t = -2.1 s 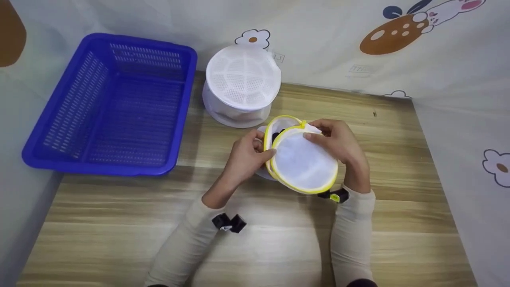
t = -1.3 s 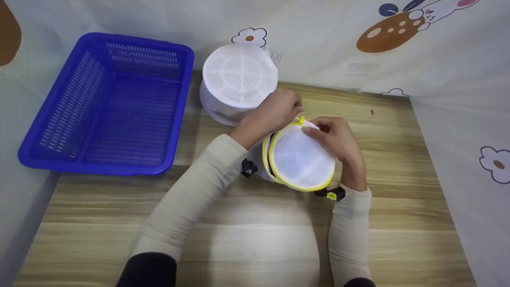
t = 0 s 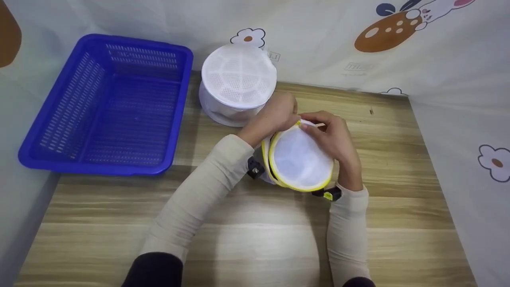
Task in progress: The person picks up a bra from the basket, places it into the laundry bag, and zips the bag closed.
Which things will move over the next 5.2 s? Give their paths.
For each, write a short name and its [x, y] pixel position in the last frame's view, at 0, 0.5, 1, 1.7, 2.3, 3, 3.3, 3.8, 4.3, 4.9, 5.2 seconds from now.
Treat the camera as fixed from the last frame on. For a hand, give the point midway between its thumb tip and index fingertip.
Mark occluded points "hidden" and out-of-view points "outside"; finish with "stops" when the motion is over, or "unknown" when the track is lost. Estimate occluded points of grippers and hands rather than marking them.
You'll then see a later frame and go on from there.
left hand: [288, 119] [288, 120] [284, 122] [278, 127] [276, 126] [276, 126] [275, 126] [275, 126] stops

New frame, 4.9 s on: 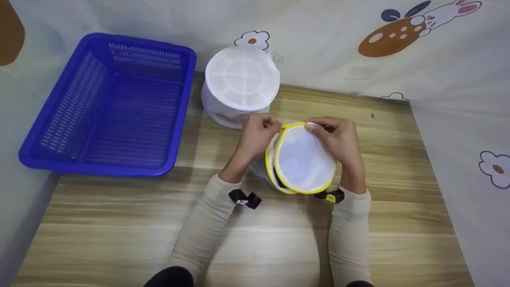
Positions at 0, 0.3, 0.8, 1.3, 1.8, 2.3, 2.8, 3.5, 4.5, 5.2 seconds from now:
right hand: [305, 126] [306, 125] [307, 124] [305, 125] [294, 129] [297, 126] [299, 125] [305, 122] [306, 120] [310, 120]

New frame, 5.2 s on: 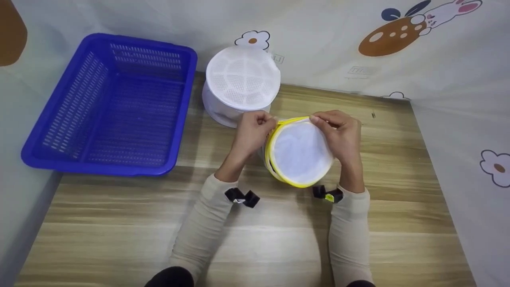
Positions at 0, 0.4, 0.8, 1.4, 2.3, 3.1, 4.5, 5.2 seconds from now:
right hand: [310, 119] [312, 117] [312, 118] [294, 126] [297, 124] [298, 123] [299, 121] [303, 119]

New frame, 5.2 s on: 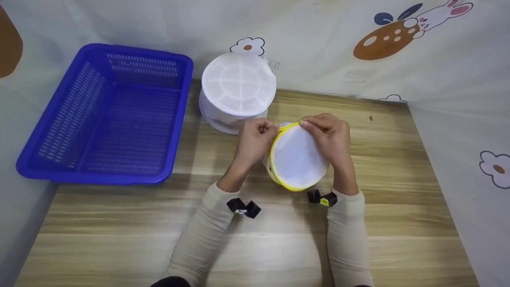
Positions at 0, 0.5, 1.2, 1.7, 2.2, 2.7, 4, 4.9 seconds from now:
right hand: [299, 124] [302, 123] [308, 120] [313, 118] [313, 117] [295, 124] [298, 124] [305, 120]

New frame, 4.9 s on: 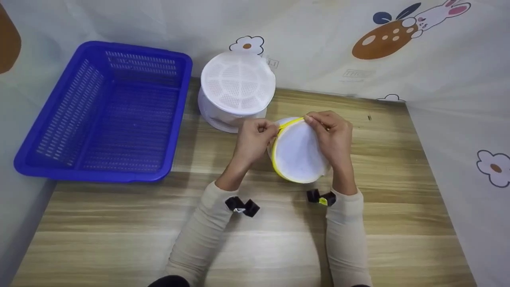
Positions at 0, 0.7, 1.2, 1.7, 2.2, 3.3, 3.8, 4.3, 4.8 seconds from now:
right hand: [304, 119] [307, 117] [311, 115] [313, 114] [316, 113] [319, 114] [324, 112] [309, 116] [295, 124]

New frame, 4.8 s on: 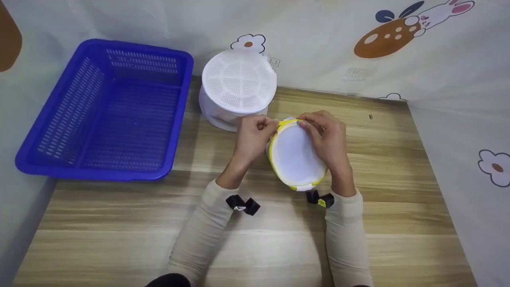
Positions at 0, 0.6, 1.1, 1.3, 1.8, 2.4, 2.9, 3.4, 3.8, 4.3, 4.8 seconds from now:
white mesh laundry bag with yellow zipper: [297, 154] [298, 154] [300, 152] [301, 151] [300, 149] [301, 149] [302, 147] stops
right hand: [296, 123] [300, 121] [302, 119] [305, 118] [307, 116] [308, 116] [314, 113] [318, 112] [322, 111] stops

